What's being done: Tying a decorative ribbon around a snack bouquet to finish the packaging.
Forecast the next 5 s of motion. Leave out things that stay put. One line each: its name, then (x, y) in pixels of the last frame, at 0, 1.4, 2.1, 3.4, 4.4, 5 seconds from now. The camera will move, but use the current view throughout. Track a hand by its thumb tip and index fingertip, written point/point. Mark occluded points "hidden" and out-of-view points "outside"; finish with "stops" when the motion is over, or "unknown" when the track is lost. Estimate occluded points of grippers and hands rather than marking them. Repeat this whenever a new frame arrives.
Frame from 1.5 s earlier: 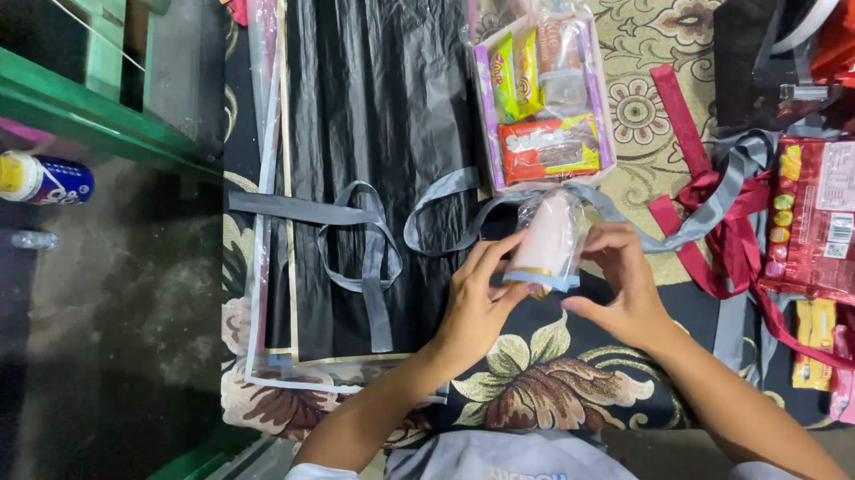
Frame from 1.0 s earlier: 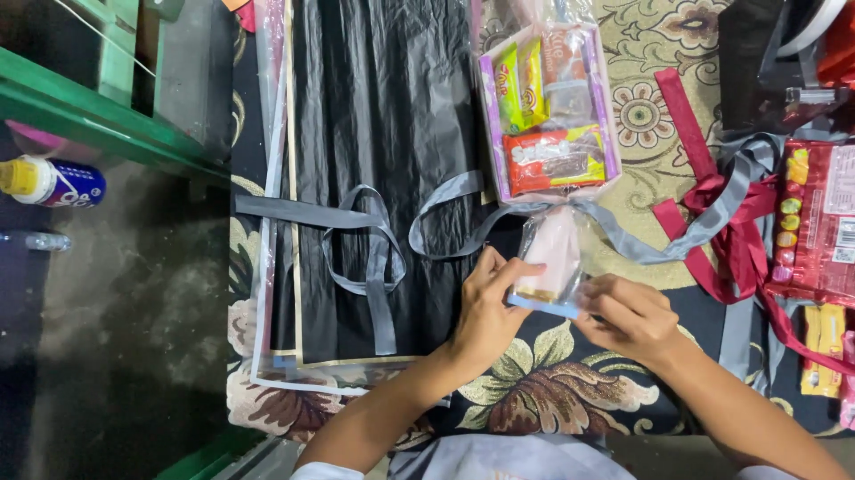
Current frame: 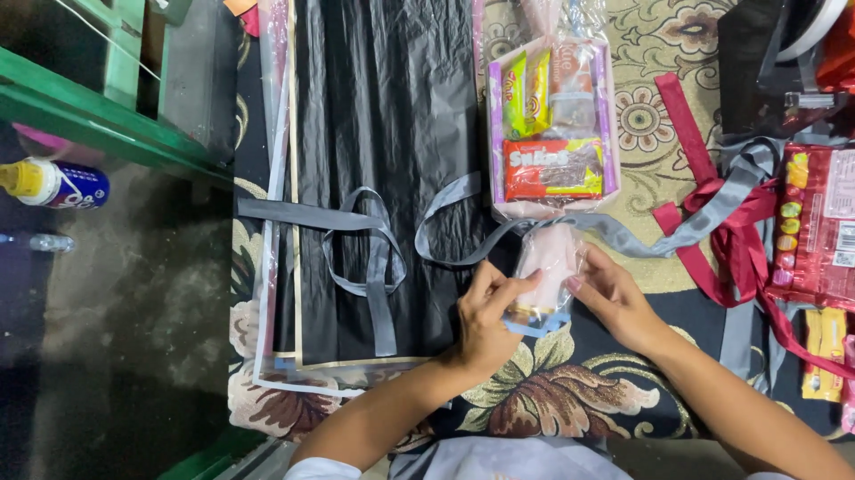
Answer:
cellophane-wrapped snack bouquet: (552, 139) (552, 164) (552, 161) (552, 161) (555, 158) (563, 165)
gray satin ribbon: (553, 221) (553, 221) (549, 250) (555, 233) (554, 240) (554, 240)
left hand: (536, 293)/(536, 282) (526, 284)/(524, 292) (511, 250)/(504, 246) (494, 262)/(500, 264) (534, 285)/(541, 289) (552, 307)/(549, 266)
right hand: (556, 273)/(551, 272) (567, 282)/(564, 285) (594, 253)/(602, 241) (628, 240)/(622, 252) (558, 280)/(543, 279) (555, 289)/(563, 279)

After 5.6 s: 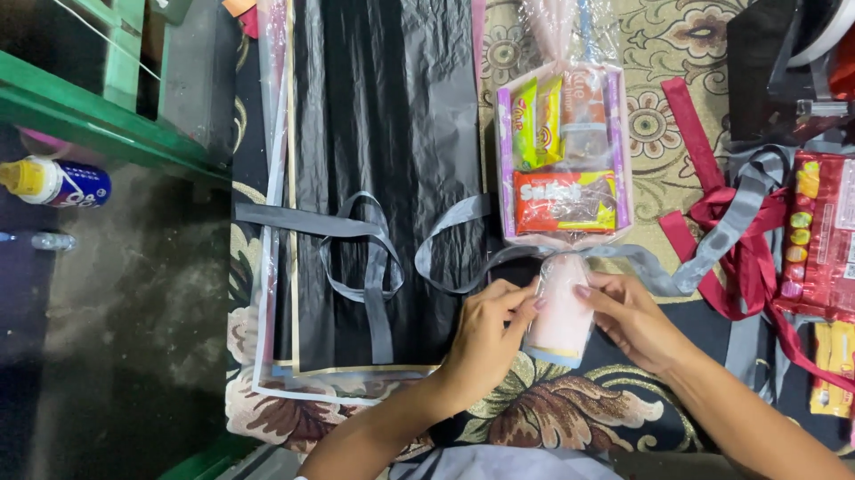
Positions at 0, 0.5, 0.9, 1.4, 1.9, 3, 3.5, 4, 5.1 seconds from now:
cellophane-wrapped snack bouquet: (562, 167) (557, 169) (555, 168) (558, 169) (558, 169) (549, 162) (553, 162) (553, 160) (558, 188)
gray satin ribbon: (561, 252) (561, 252) (561, 252) (557, 256) (557, 254) (533, 243) (533, 243) (533, 243) (554, 277)
left hand: (536, 303)/(539, 280) (527, 308)/(543, 307) (547, 292)/(542, 283) (517, 266)/(504, 250) (480, 257)/(485, 256) (567, 334)/(546, 347) (566, 343)/(566, 338) (559, 354)/(528, 304) (515, 296)/(498, 267)
right hand: (574, 288)/(556, 296) (559, 289)/(542, 286) (567, 297)/(569, 287) (600, 266)/(609, 251) (641, 251)/(635, 247) (535, 231)/(494, 225) (536, 225)/(496, 219) (535, 224)/(494, 217) (597, 229)/(589, 229)

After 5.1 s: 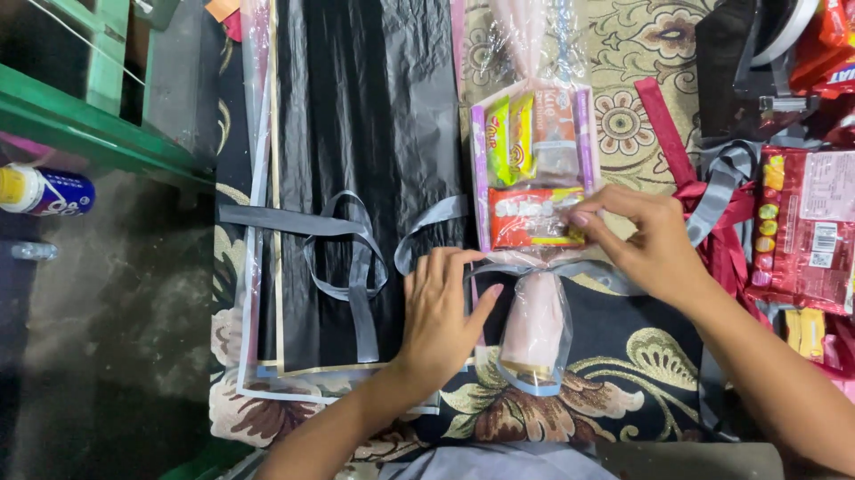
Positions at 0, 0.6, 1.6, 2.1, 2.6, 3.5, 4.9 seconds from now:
gray satin ribbon: (534, 268) (537, 267) (542, 258) (547, 249) (547, 249) (536, 257) (531, 259)
left hand: (497, 288)/(480, 260) (468, 261)/(467, 267) (527, 215)/(539, 246) (528, 242)/(541, 242) (523, 241)/(532, 241) (502, 255)/(511, 254) (454, 252)/(457, 222)
right hand: (574, 219)/(566, 220) (601, 280)/(603, 290) (589, 230)/(577, 261) (609, 248)/(580, 253) (606, 248)/(588, 239) (576, 254)/(587, 237) (548, 254)/(557, 257)

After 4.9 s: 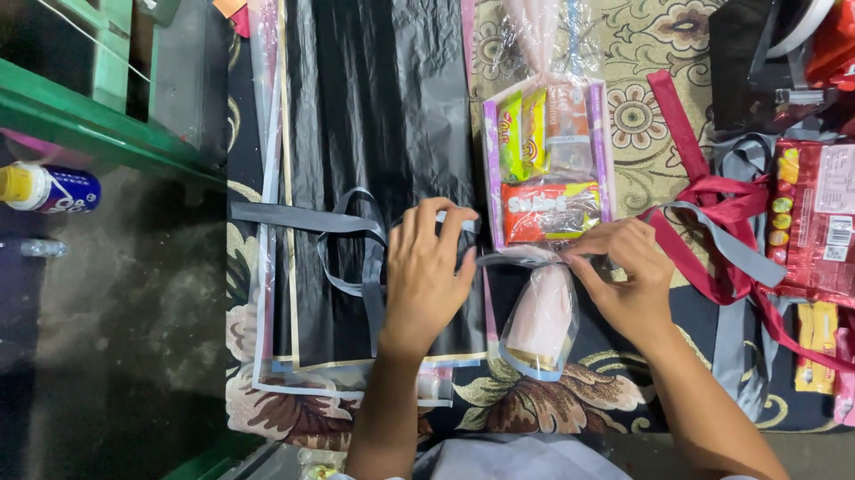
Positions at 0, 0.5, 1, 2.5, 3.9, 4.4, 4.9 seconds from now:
gray satin ribbon: (545, 257) (546, 256) (464, 217) (532, 267) (546, 273) (563, 263) (559, 261)
left hand: (468, 251)/(471, 221) (525, 263)/(513, 264) (558, 268)/(562, 259) (484, 257)/(484, 256) (540, 284)/(540, 272) (548, 261)/(549, 261) (530, 248)/(533, 238)
right hand: (562, 253)/(571, 256) (559, 256)/(565, 255) (553, 268)/(552, 266) (550, 264)/(545, 270) (559, 262)/(552, 260) (593, 284)/(606, 263) (619, 264)/(602, 258)

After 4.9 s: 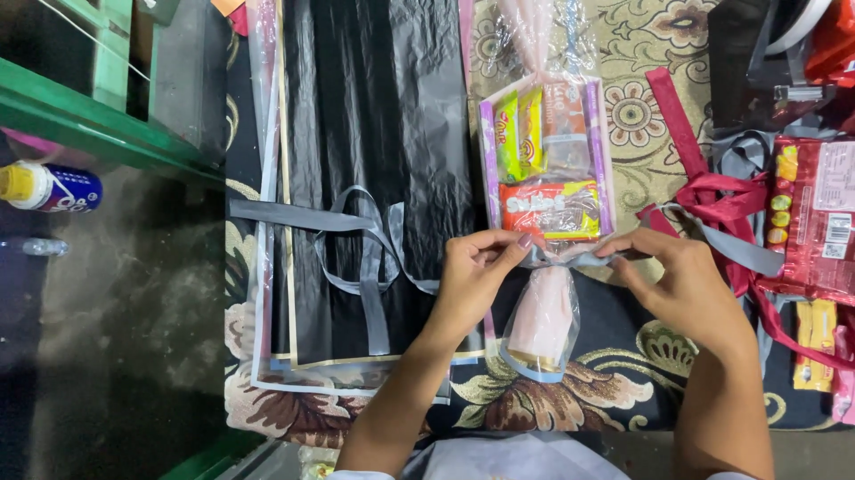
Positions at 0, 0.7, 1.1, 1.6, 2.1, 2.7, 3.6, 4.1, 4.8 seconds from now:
gray satin ribbon: (558, 259) (558, 261) (563, 247) (570, 246) (567, 257) (564, 261) stops
left hand: (529, 246)/(532, 235) (553, 243)/(558, 246) (556, 251)/(556, 238) (555, 256)/(564, 247) (562, 269)/(553, 244) (569, 272)/(566, 237) (556, 269)/(546, 262) (551, 265)/(539, 263) (554, 276)/(545, 271)
right hand: (618, 261)/(601, 255) (601, 261)/(589, 283) (576, 248)/(571, 249) (580, 250)/(567, 241) (570, 258)/(562, 255) (580, 255)/(557, 260) (568, 279)/(566, 255) (564, 295)/(592, 256) (581, 248)/(583, 251)

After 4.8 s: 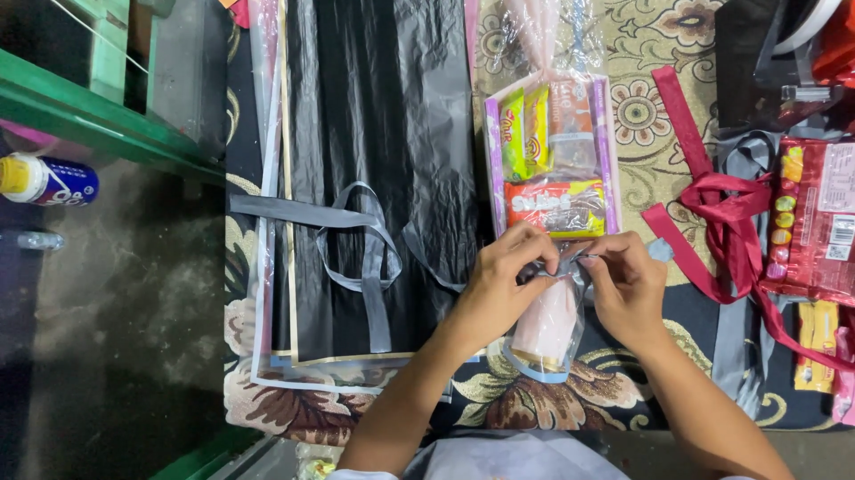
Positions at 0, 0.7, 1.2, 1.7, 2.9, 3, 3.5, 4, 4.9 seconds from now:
left hand: (557, 276)/(548, 270) (554, 254)/(553, 257) (551, 256)/(544, 258) (554, 256)/(543, 252) (516, 258)/(514, 256) (509, 262)/(507, 264) (501, 262)/(496, 269) (516, 250)/(502, 272) (512, 256)/(502, 282)
right hand: (584, 247)/(586, 251) (565, 262)/(557, 251) (565, 277)/(561, 266) (572, 268)/(576, 262) (606, 258)/(607, 251) (608, 262)/(610, 250) (617, 256)/(615, 248) (596, 272)/(604, 294) (615, 238)/(609, 235)

